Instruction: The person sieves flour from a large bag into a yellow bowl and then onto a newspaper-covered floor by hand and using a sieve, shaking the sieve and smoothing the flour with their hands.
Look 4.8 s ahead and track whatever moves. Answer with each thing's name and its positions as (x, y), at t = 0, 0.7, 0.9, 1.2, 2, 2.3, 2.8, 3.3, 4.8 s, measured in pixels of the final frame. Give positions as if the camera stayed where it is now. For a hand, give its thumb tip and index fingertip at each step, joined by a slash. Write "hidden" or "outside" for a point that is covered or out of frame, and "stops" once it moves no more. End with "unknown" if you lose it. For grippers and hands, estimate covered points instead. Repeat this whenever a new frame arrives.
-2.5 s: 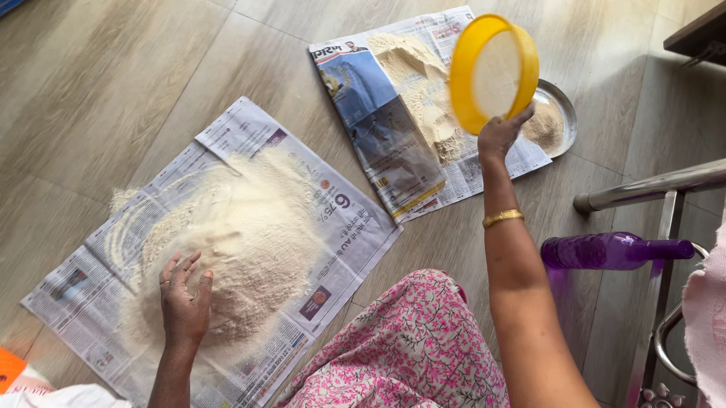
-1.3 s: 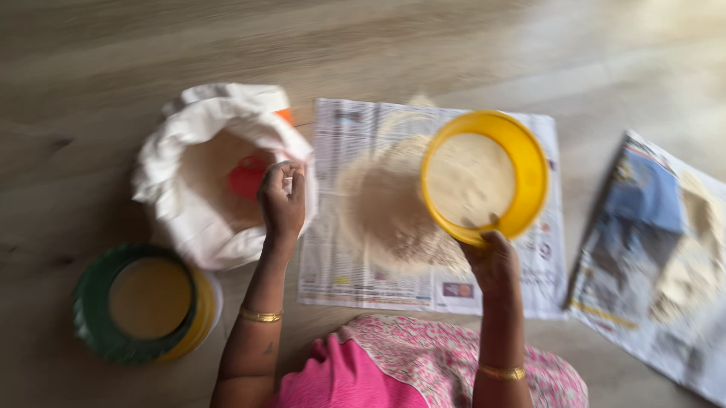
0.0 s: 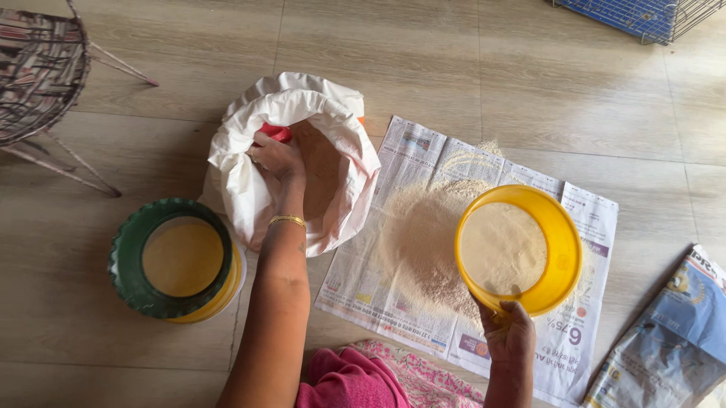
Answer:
yellow sieve: (518, 250) (515, 247) (513, 247) (514, 247) (511, 251) (513, 252) (498, 249) (504, 248) (546, 262)
red plastic mug: (273, 134) (296, 128) (307, 133) (319, 150) (295, 179) (295, 166) (329, 152) (495, 211) (307, 170)
left hand: (293, 133)/(262, 134) (316, 123)/(277, 102) (330, 137)/(300, 102) (332, 168)/(318, 134) (301, 172)/(300, 170) (289, 149)/(290, 149) (314, 138)/(323, 125) (488, 238)/(487, 193) (327, 170)/(296, 148)
right hand: (505, 303)/(506, 281) (501, 297)/(502, 280) (499, 297)/(499, 281) (501, 300)/(501, 281) (499, 305)/(497, 289) (501, 305)/(499, 288) (494, 300)/(491, 286) (489, 293)/(489, 282) (532, 310)/(522, 293)

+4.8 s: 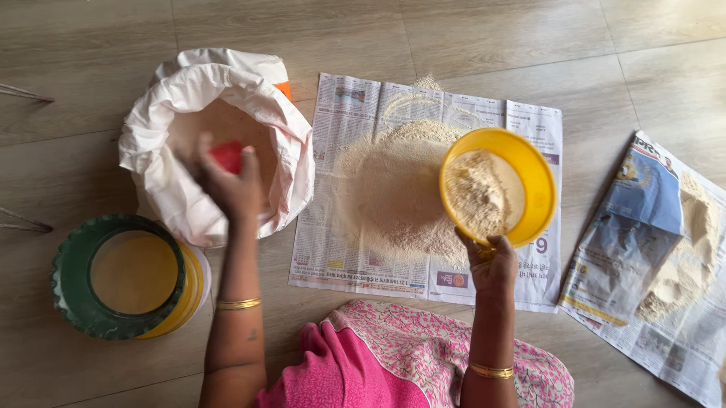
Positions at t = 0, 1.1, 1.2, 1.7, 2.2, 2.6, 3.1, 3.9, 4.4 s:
yellow sieve: (497, 188) (391, 154) (385, 136) (364, 117) (364, 121) (371, 124) (420, 146) (451, 183) (459, 172)
left hand: (249, 151)/(205, 136) (338, 158)/(334, 134) (330, 147)/(324, 122) (310, 137)/(300, 109) (311, 140)/(301, 112) (319, 142)/(307, 115) (365, 149)/(360, 124) (398, 167)/(397, 152) (401, 143)/(416, 145)
right hand: (492, 238)/(482, 223) (444, 208)/(451, 195) (420, 210)/(430, 191) (407, 186)/(403, 171) (424, 174)/(424, 160) (416, 184)/(425, 161) (475, 201)/(477, 186) (535, 209)/(511, 184) (528, 227)/(512, 198)

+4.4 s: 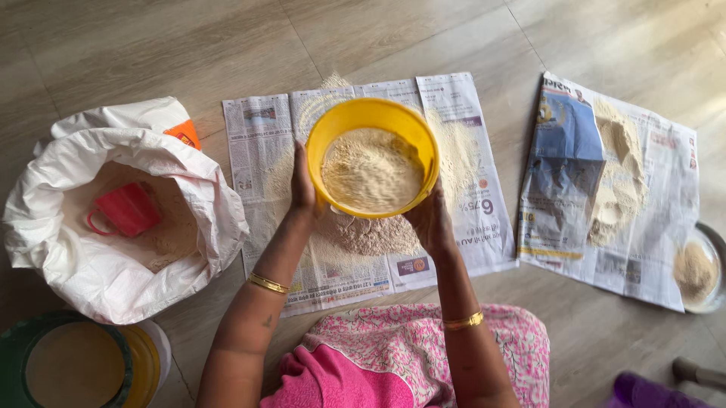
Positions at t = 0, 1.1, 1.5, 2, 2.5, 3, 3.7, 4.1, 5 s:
yellow sieve: (372, 158) (380, 156) (372, 156) (409, 161) (412, 159) (376, 150) (401, 151) (410, 157) (378, 154)
left hand: (303, 145)/(327, 141) (313, 156)/(339, 145) (304, 150)/(331, 141) (339, 178)/(354, 156) (336, 174)/(354, 154) (303, 150)/(336, 142) (325, 161)/(346, 147) (332, 170)/(350, 155) (336, 174)/(330, 156)
right hand: (447, 194)/(432, 168) (461, 198)/(433, 167) (460, 203)/(428, 169) (477, 193)/(445, 162) (477, 194)/(449, 164) (459, 203)/(432, 172) (477, 196)/(449, 164) (482, 198)/(451, 166) (460, 197)/(436, 170)

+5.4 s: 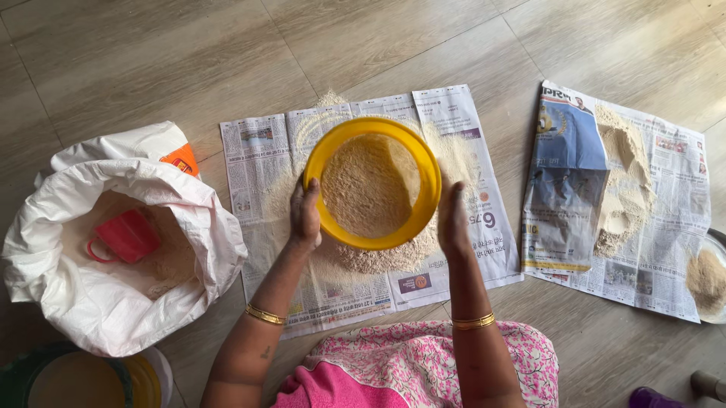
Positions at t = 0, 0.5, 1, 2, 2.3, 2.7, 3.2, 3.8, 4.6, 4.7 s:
yellow sieve: (372, 184) (412, 164) (419, 163) (387, 185) (388, 186) (413, 174) (388, 188) (400, 190) (435, 177) (407, 187)
left hand: (316, 182)/(317, 167) (303, 176)/(291, 157) (316, 180)/(305, 159) (323, 189)/(310, 166) (324, 189)/(321, 166) (321, 189)/(312, 164) (318, 191)/(314, 167) (331, 194)/(331, 170) (343, 192)/(339, 168) (345, 195)/(348, 168)
right hand: (466, 185)/(451, 166) (449, 196)/(451, 187) (422, 214)/(431, 201) (419, 225)/(441, 199) (418, 227)/(436, 199) (426, 225)/(446, 203) (420, 227)/(437, 200) (430, 227)/(447, 202) (440, 225)/(463, 204) (438, 227)/(457, 201)

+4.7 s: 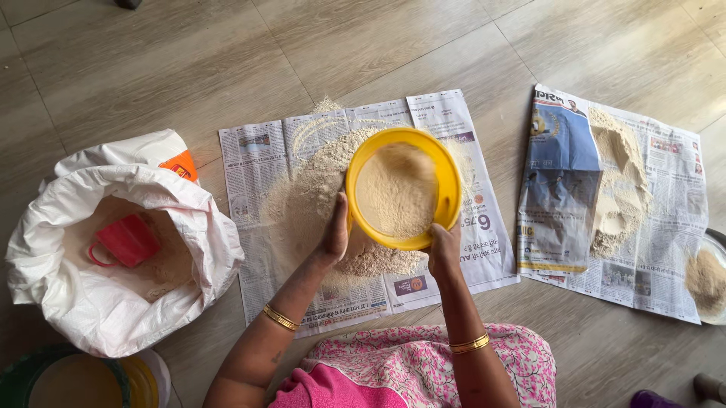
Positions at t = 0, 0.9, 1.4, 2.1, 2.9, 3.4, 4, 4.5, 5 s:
yellow sieve: (403, 188) (395, 188) (390, 204) (363, 177) (432, 166) (403, 178) (408, 177) (437, 171) (455, 168)
left hand: (338, 196)/(343, 170) (328, 190)/(327, 168) (343, 195)/(339, 169) (319, 196)/(324, 185) (320, 188)/(313, 167) (339, 201)/(335, 173) (331, 197)/(331, 171) (325, 192)/(310, 171) (300, 186)/(282, 162)
right hand: (434, 227)/(453, 201) (430, 222)/(446, 196) (438, 212)/(441, 191) (398, 212)/(417, 182) (432, 220)/(460, 206) (424, 225)/(440, 203) (426, 226)/(448, 203) (433, 221)/(442, 209) (449, 221)/(470, 206)

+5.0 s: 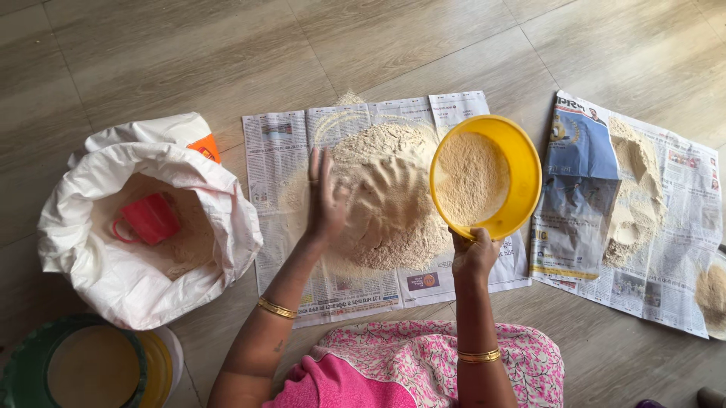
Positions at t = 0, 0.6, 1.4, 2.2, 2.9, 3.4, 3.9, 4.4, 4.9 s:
yellow sieve: (485, 178) (458, 175) (478, 178) (470, 181) (467, 183) (447, 173) (436, 166) (429, 173) (421, 180)
left hand: (336, 180)/(321, 154) (362, 207)/(358, 203) (305, 190)/(306, 196) (309, 275)/(302, 276) (329, 246)/(298, 219) (350, 185)/(344, 164) (351, 175)/(354, 157) (356, 176)/(359, 157) (351, 179)/(356, 159)
right hand: (475, 230)/(496, 218) (453, 230)/(479, 212) (469, 234)/(499, 222) (465, 240)/(489, 224) (461, 236)/(478, 220) (449, 224)/(471, 202) (454, 215)/(480, 200) (450, 220)/(467, 205) (447, 226)/(465, 204)

